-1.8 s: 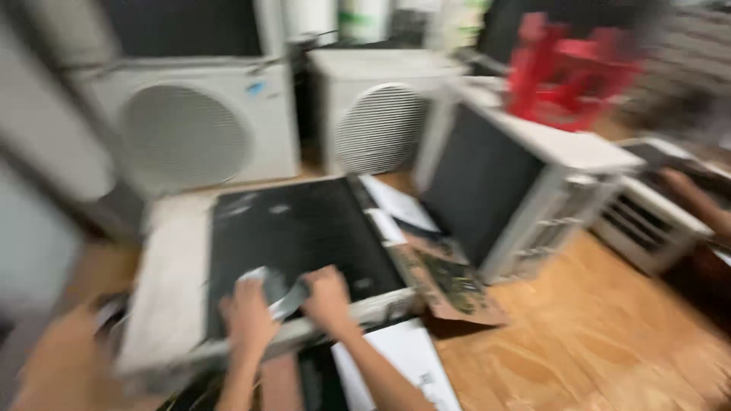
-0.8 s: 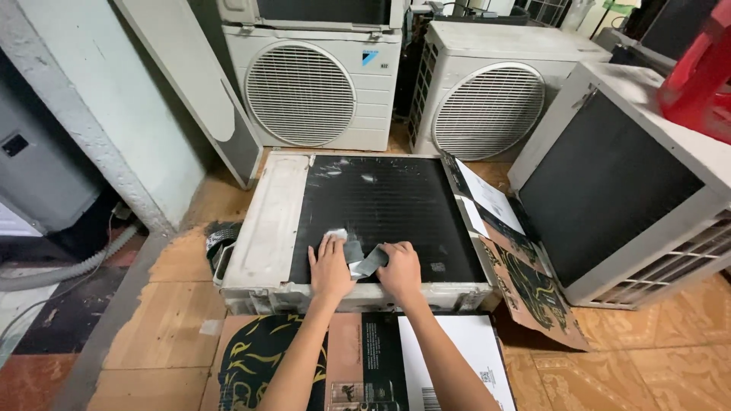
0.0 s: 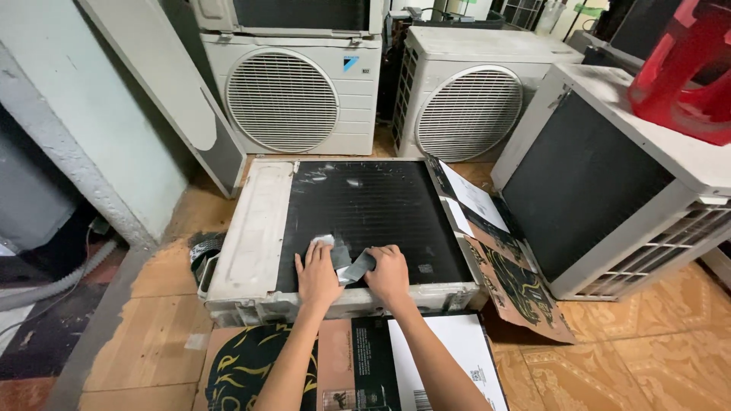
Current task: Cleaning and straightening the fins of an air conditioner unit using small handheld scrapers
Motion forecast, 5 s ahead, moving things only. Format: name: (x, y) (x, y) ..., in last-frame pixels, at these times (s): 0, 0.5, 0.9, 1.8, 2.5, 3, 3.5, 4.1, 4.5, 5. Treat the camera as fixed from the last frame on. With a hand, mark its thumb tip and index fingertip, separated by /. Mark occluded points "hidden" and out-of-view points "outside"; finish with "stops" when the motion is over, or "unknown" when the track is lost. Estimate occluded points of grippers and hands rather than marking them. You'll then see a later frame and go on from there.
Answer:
grey metal scraper with white end: (340, 260) (343, 261) (346, 271) (344, 277) (344, 280) stops
plain grey metal scraper: (358, 268) (359, 268) (372, 267) (373, 274) (367, 284) stops
left hand: (339, 279)/(332, 248) (339, 280)/(335, 248) (338, 284)/(342, 252) (330, 286)/(342, 256) (336, 292)/(343, 259) (342, 297)/(348, 260) (347, 308)/(350, 262) stops
right hand: (371, 273)/(368, 252) (371, 273)/(367, 253) (377, 272)/(365, 253) (373, 277)/(366, 258) (370, 278)/(362, 268) (372, 284)/(360, 264) (375, 290)/(358, 264) (374, 288)/(360, 265) (376, 283)/(361, 265) (374, 281)/(360, 266)

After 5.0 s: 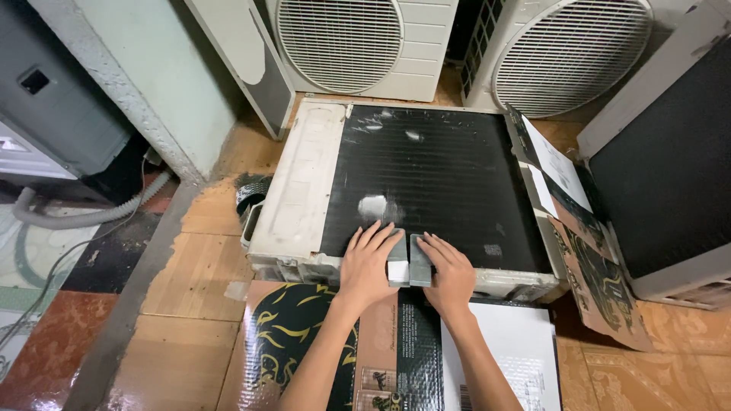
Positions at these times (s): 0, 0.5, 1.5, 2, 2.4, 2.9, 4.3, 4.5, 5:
grey metal scraper with white end: (397, 257) (397, 256) (397, 257) (396, 257) (396, 257) (396, 257) (394, 252) (389, 243) (422, 209)
plain grey metal scraper: (419, 260) (419, 260) (418, 261) (418, 261) (417, 262) (418, 261) (441, 260) (488, 237) (507, 221)
left hand: (395, 282)/(403, 232) (396, 284)/(403, 232) (395, 281)/(403, 231) (395, 282)/(403, 231) (396, 281)/(403, 231) (396, 283)/(402, 231) (390, 272)/(402, 230) (391, 250)/(401, 222) (426, 201)/(434, 190)
right hand: (429, 258)/(415, 240) (426, 256)/(415, 240) (432, 256)/(419, 238) (432, 259)/(418, 240) (430, 256)/(418, 240) (426, 254)/(419, 240) (441, 254)/(437, 234) (480, 244)/(479, 220) (485, 219)/(483, 235)

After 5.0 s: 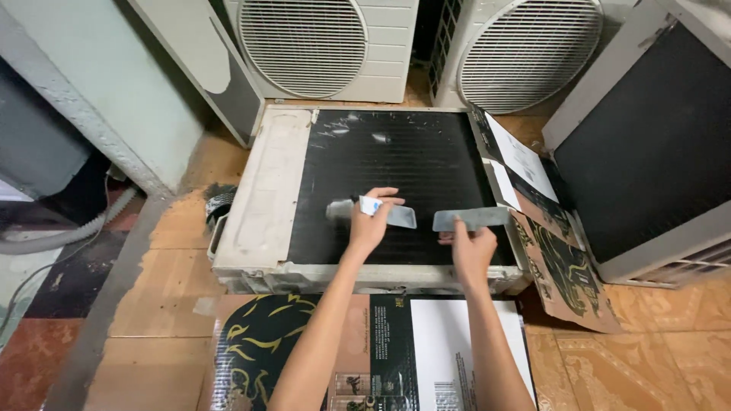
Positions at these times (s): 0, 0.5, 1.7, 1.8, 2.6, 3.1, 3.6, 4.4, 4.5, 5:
grey metal scraper with white end: (387, 211) (390, 214) (399, 204) (399, 205) (410, 206) stops
plain grey metal scraper: (471, 218) (469, 218) (461, 217) (459, 218) (453, 215) (446, 213) (444, 212) (446, 212) (453, 211) (458, 211)
left hand: (390, 204)/(398, 192) (388, 203)/(400, 195) (423, 196)/(410, 188) (426, 199)/(410, 184) (428, 206)/(422, 197) (426, 204)/(419, 184) (428, 206)/(422, 199) (431, 202)/(422, 207) (431, 203)/(422, 207) (433, 227)/(420, 199)
right hand: (449, 218)/(449, 233) (449, 221)/(449, 241) (444, 218)/(443, 226) (439, 218)/(443, 232) (437, 216)/(437, 234) (431, 214)/(431, 235) (429, 215)/(429, 234) (431, 212)/(429, 230) (439, 210)/(438, 226) (445, 209)/(445, 222)

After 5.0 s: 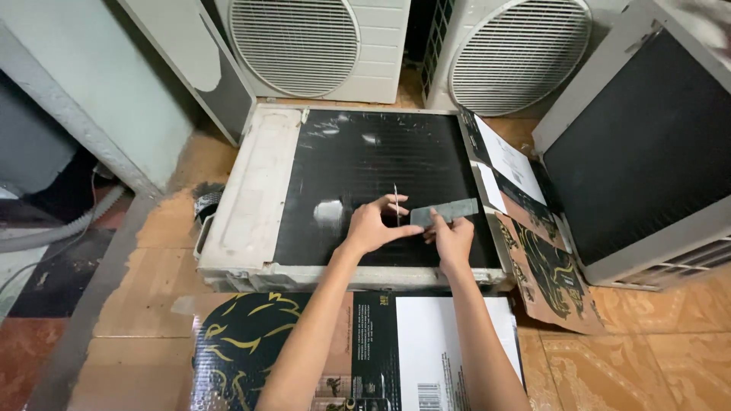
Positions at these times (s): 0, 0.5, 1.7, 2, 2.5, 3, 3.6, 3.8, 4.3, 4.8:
left hand: (417, 229)/(405, 200) (413, 233)/(408, 205) (415, 231)/(406, 201) (414, 238)/(401, 186) (403, 240)/(403, 197) (405, 235)/(401, 193) (404, 234)/(400, 194) (404, 233)/(401, 196) (403, 232)/(400, 198) (406, 231)/(402, 202)
right hand: (431, 211)/(431, 224) (431, 210)/(436, 221) (433, 211)/(439, 220) (434, 209)/(441, 220) (437, 210)/(441, 221) (436, 209)/(436, 222) (417, 214)/(424, 233) (419, 214)/(425, 233) (415, 215)/(421, 236) (421, 212)/(425, 230)

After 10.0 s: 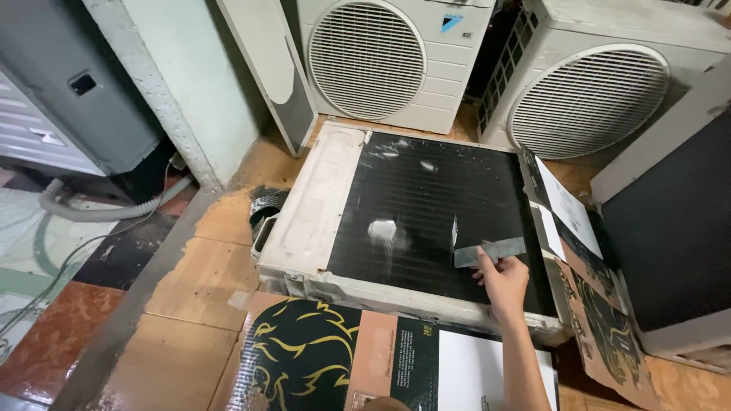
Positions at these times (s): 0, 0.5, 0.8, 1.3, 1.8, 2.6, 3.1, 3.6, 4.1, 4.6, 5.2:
grey metal scraper with white end: (455, 236) (455, 236) (455, 236) (455, 236) (458, 231) (425, 226) (423, 227) (423, 229) (423, 230) (415, 227) (382, 200)
plain grey metal scraper: (490, 252) (488, 251) (488, 252) (487, 251) (488, 250) (457, 243) (460, 247) (457, 247) (457, 246) (460, 246) (462, 248)
right hand: (477, 252)/(478, 264) (478, 250)/(479, 262) (477, 248)/(479, 268) (477, 250)/(479, 267) (475, 252)/(477, 266) (451, 244)/(450, 255) (447, 246)/(450, 257) (447, 245)/(448, 258) (445, 244)/(447, 257) (449, 243)/(450, 255) (450, 244)/(454, 253)

